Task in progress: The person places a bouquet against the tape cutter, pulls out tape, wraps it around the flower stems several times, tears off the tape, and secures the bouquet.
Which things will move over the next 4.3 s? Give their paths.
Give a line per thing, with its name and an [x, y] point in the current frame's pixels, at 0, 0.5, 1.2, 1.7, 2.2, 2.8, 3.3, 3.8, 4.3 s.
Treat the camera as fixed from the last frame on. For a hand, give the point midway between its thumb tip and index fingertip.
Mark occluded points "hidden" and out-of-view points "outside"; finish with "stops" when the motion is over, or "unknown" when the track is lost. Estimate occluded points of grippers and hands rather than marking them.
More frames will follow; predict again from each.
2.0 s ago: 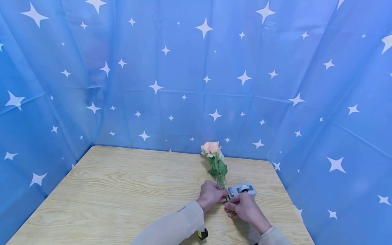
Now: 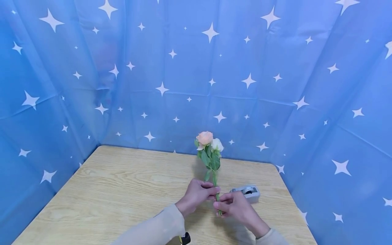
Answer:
bouquet of pink and white roses: [212, 160] [204, 153] [200, 147] [202, 144] [202, 144] [202, 143] [201, 143] [202, 144] [197, 143]
left hand: [223, 188] [217, 186] [213, 182] [213, 181] [213, 184] [211, 182] stops
right hand: [219, 205] [212, 201] [207, 199] [204, 197] [205, 202] [203, 200] [202, 199] stops

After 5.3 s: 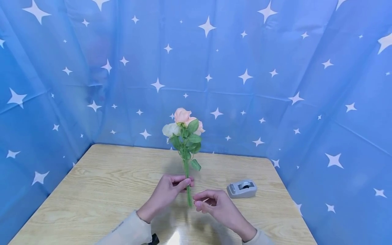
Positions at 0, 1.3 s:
bouquet of pink and white roses: [186, 145] [176, 166]
left hand: [197, 181] [175, 190]
right hand: [199, 202] [212, 198]

